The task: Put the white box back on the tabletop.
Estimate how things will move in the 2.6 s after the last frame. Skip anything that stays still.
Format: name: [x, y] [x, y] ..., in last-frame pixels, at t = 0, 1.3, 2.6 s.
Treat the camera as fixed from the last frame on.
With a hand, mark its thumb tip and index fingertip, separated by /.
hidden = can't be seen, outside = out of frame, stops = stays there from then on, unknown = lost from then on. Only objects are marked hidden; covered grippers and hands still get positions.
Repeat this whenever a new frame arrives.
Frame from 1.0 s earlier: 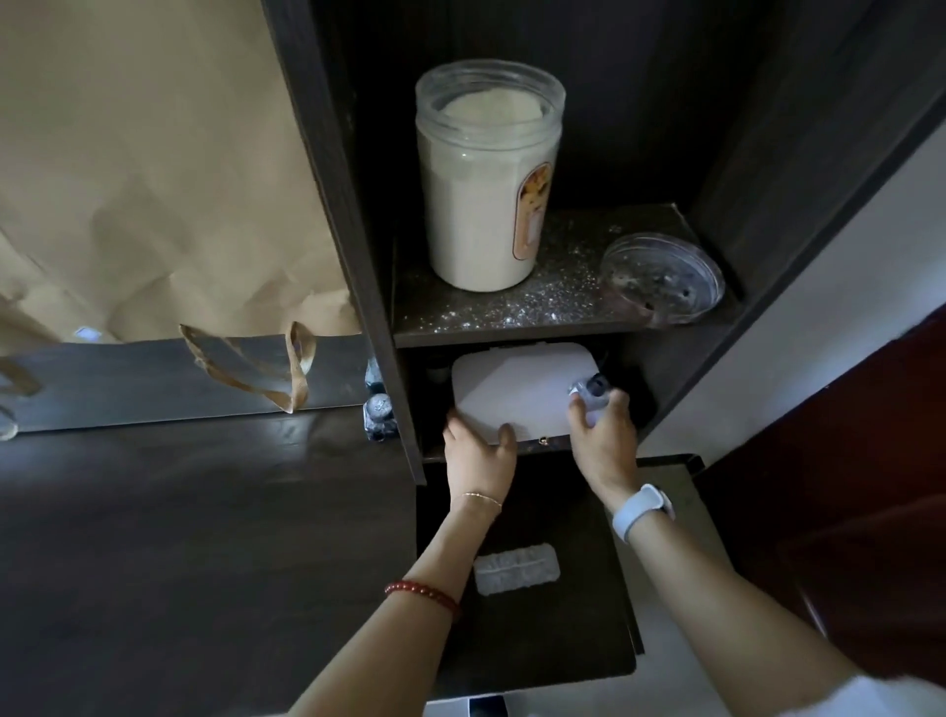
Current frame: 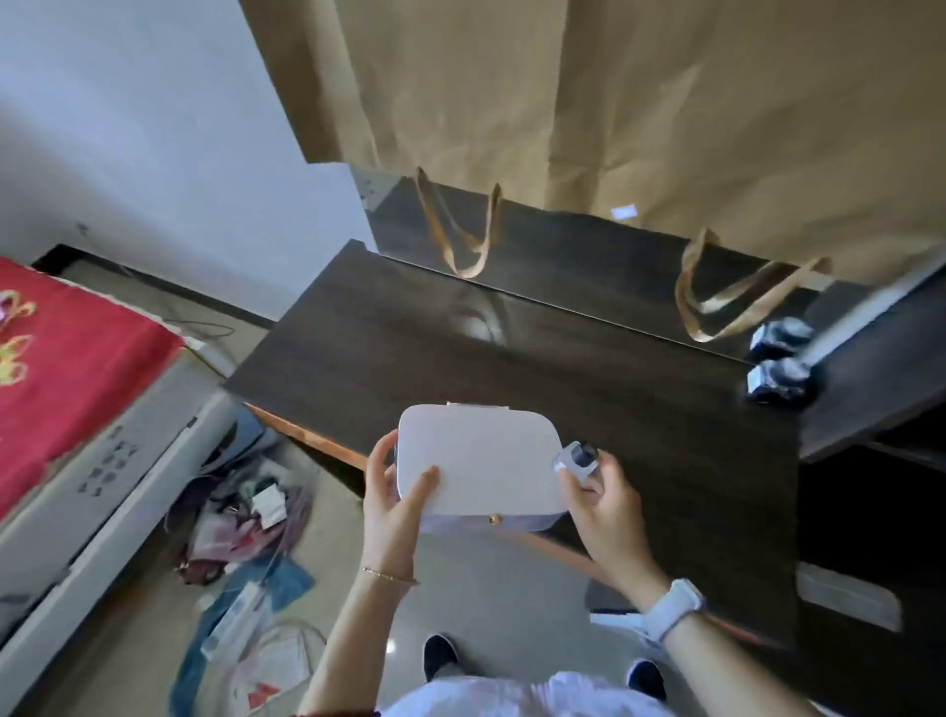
white box with gold clasp: [480, 463] [277, 290] [517, 393]
small glass bottle with dark cap: [578, 461] [355, 244] [370, 241]
left hand: [441, 469]/[410, 432] [237, 283]/[234, 272] [475, 388]/[462, 358]
right hand: [558, 473]/[572, 459] [360, 261]/[378, 248] [571, 397]/[584, 391]

